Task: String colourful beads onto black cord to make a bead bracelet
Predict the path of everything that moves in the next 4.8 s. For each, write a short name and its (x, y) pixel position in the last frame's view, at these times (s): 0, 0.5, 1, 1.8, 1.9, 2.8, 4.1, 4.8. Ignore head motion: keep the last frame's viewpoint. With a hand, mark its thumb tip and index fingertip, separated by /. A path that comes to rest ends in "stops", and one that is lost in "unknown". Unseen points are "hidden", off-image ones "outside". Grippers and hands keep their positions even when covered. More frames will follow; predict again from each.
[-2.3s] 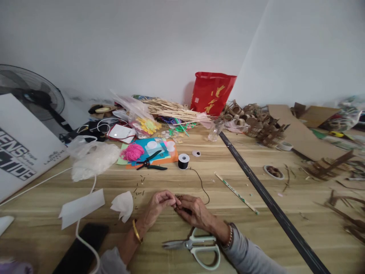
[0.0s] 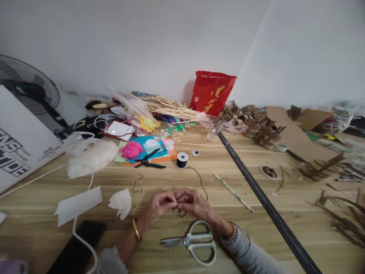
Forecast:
left hand: (178, 204)/(175, 206) (176, 199)/(174, 202) (178, 202)/(176, 206) (178, 196)/(178, 200) (178, 196)/(178, 199) (180, 200)/(184, 205) (180, 201)/(181, 203) (178, 196)/(180, 198)
right hand: (176, 208)/(176, 201) (176, 208)/(179, 208) (175, 208)/(176, 204) (182, 199)/(183, 200) (184, 194)/(186, 197) (186, 190)/(188, 193) (184, 194)/(185, 197) (184, 193)/(185, 196)

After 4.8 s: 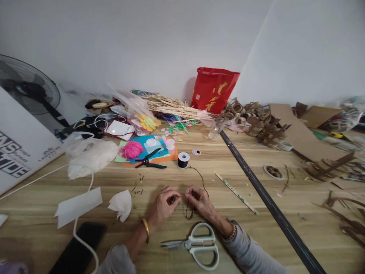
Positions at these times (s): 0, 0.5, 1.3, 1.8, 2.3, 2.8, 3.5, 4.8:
left hand: (179, 198)/(181, 200) (180, 201)/(179, 200) (181, 203)/(180, 201) (180, 204)/(180, 202) (181, 206)/(178, 205) (180, 203)/(178, 206) (180, 199)/(178, 203) (175, 192)/(178, 193)
right hand: (185, 195)/(187, 198) (185, 201)/(185, 206) (185, 202)/(184, 206) (184, 204)/(183, 207) (181, 208)/(183, 207) (184, 211)/(189, 213) (184, 200)/(183, 203) (181, 202)/(177, 202)

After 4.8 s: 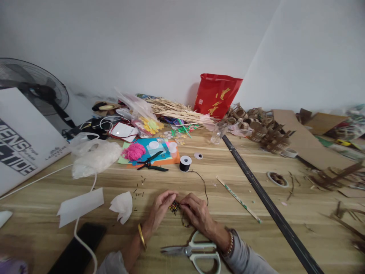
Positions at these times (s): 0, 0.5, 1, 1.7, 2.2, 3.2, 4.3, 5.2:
small bead: (176, 196) (181, 204) stops
left hand: (177, 195)/(179, 196) (182, 205)/(182, 208) (183, 207)/(182, 209) (182, 207)/(180, 208) (181, 206)/(177, 205) (182, 206)/(178, 206) (182, 208)/(179, 208) (181, 206)/(181, 210)

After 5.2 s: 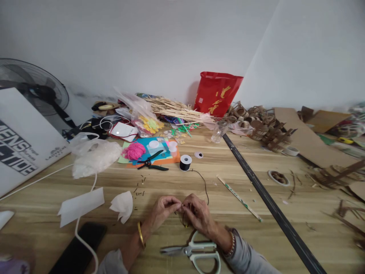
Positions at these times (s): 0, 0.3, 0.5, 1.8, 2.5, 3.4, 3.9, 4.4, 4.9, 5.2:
left hand: (181, 205)/(181, 210) (181, 206)/(180, 210) (180, 203)/(178, 206) (180, 206)/(184, 207) (180, 200)/(179, 200) (181, 203)/(180, 200) stops
right hand: (184, 208)/(183, 210) (184, 210)/(184, 212) (185, 214)/(186, 215) (187, 200)/(186, 204) (186, 200)/(187, 206) (184, 203)/(186, 207) stops

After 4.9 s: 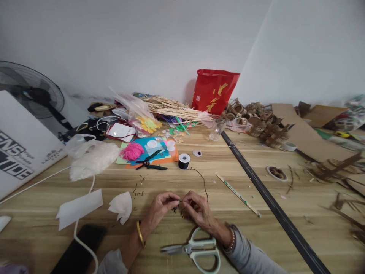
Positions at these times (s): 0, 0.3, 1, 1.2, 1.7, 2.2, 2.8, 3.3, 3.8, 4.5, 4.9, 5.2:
left hand: (180, 203)/(179, 201) (181, 203)/(180, 202) (181, 203)/(180, 202) (181, 205)/(180, 203) (181, 205)/(179, 203) (181, 204)/(180, 208) (180, 203)/(180, 208) (176, 197)/(176, 201) (180, 201)/(179, 204) (175, 198)/(176, 200) (177, 206)/(180, 208) (178, 206)/(179, 208)

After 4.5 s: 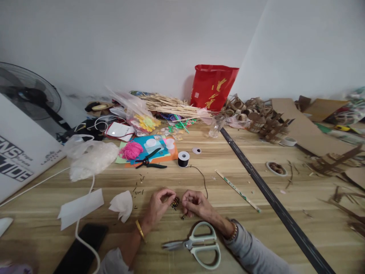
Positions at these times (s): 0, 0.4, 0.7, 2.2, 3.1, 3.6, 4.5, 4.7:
left hand: (175, 195)/(176, 198) (177, 204)/(180, 205) (178, 204)/(179, 205) (177, 200)/(176, 199) (178, 201)/(178, 201) (179, 202)/(179, 201) (180, 203)/(178, 204) (182, 202)/(180, 204)

